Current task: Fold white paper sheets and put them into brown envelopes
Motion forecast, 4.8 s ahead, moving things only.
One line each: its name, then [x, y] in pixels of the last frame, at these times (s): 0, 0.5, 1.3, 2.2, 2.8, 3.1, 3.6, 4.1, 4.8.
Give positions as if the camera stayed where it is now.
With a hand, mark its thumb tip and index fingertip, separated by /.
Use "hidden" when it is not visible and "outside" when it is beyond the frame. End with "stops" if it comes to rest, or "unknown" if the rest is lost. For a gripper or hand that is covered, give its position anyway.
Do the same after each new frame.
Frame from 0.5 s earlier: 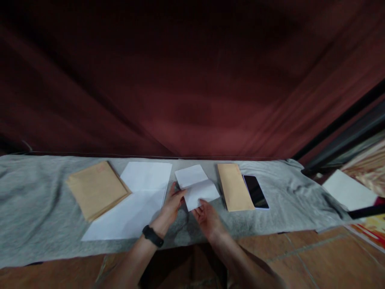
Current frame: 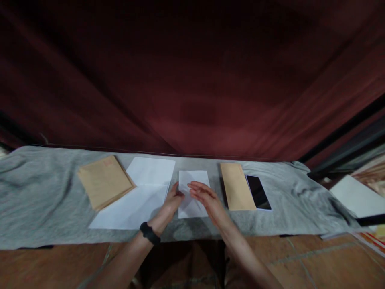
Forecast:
right hand: [196, 192]/[189, 187] [192, 200]/[191, 188] [200, 199]/[203, 187] [208, 203]/[204, 192] [217, 215]/[203, 198] [215, 216]/[203, 197] [215, 212]/[201, 206] stops

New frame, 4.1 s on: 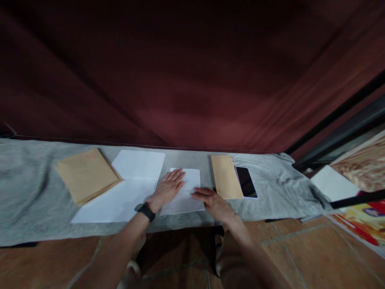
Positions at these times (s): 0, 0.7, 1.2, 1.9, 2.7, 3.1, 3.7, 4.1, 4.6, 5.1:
folded white paper sheet: [183, 191] [184, 187] [183, 182] [184, 186] [185, 181] stops
left hand: [183, 184]/[185, 175] [162, 178]/[169, 173] [176, 181]/[180, 179] [171, 205]/[173, 204] [173, 178]/[171, 181] [172, 176]/[170, 175] [173, 176]/[170, 174] [178, 177]/[178, 171] [183, 183]/[179, 172] [177, 185]/[175, 172]
right hand: [206, 202]/[190, 197] [205, 202]/[192, 195] [200, 193]/[196, 195] [198, 201]/[193, 200] [199, 183]/[201, 178] [199, 181]/[201, 175] [183, 184]/[185, 175] [184, 186]/[185, 174] [189, 184]/[190, 174] [182, 182]/[185, 171]

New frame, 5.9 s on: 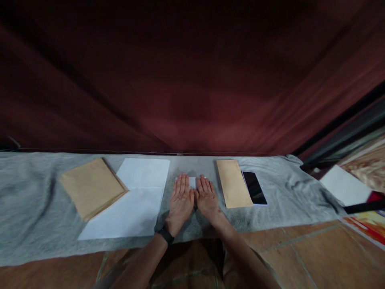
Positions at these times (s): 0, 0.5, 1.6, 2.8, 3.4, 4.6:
left hand: [189, 192]/[186, 179] [191, 195]/[185, 181] [185, 195]/[181, 182] [187, 198]/[184, 184] [188, 198]/[183, 184] [179, 201]/[190, 195]
right hand: [196, 191]/[197, 180] [199, 191]/[202, 179] [193, 191]/[195, 180] [198, 187]/[196, 177] [198, 182]/[197, 178] [193, 192]/[188, 185]

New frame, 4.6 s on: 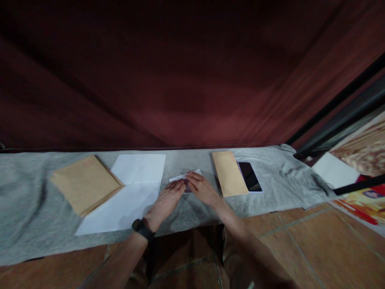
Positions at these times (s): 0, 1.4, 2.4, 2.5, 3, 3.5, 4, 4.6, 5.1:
left hand: [176, 193]/[186, 186] [186, 188]/[175, 175] [185, 199]/[178, 184] [189, 204]/[182, 188] [188, 196]/[184, 182] [185, 185]/[185, 175] [182, 178]/[183, 177] [174, 180]/[175, 180] unknown
right hand: [190, 183]/[184, 177] [200, 184]/[202, 173] [194, 189]/[198, 176] [194, 189]/[199, 176] [194, 189]/[199, 176] [193, 188]/[198, 176] [195, 188]/[199, 176] [200, 182]/[203, 172] [198, 187]/[193, 184]

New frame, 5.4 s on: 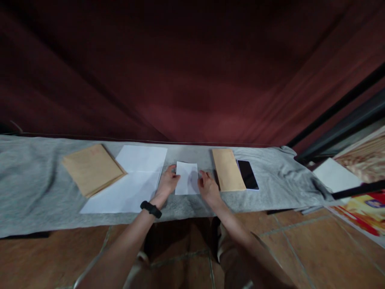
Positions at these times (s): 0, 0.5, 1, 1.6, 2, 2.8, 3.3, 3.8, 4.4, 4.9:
folded white paper sheet: [187, 178] [187, 178] [187, 178] [187, 179] [184, 178] [186, 178] [185, 179] [185, 176] [192, 165] [185, 175]
left hand: [178, 176]/[177, 167] [184, 175]/[184, 166] [186, 179]/[183, 167] [183, 180]/[182, 168] [181, 182]/[179, 169] [183, 188]/[181, 174] [180, 188]/[178, 175] [179, 180]/[175, 167] [181, 169]/[180, 165] [174, 171]/[174, 173]
right hand: [199, 181]/[197, 172] [187, 187]/[189, 175] [195, 184]/[195, 173] [185, 177]/[187, 168] [188, 176]/[190, 166] [192, 176]/[196, 166] [190, 185]/[192, 173] [187, 187]/[188, 173] [202, 169]/[198, 166] [200, 174]/[201, 175]

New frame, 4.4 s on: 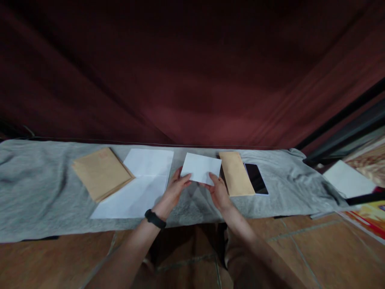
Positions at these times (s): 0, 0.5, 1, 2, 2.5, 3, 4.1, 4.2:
folded white paper sheet: [200, 169] [193, 179] [197, 183] [195, 184] [194, 187] [194, 180] stops
left hand: [190, 174]/[188, 168] [182, 175]/[182, 176] [183, 184]/[184, 185] [185, 175]/[183, 176] [186, 177]/[184, 180] [180, 176]/[180, 177] [198, 186]/[194, 175] [197, 187]/[191, 175]
right hand: [211, 173]/[206, 170] [209, 178]/[209, 179] [211, 176]/[208, 169] [205, 182]/[203, 182] [204, 179]/[202, 178] unknown

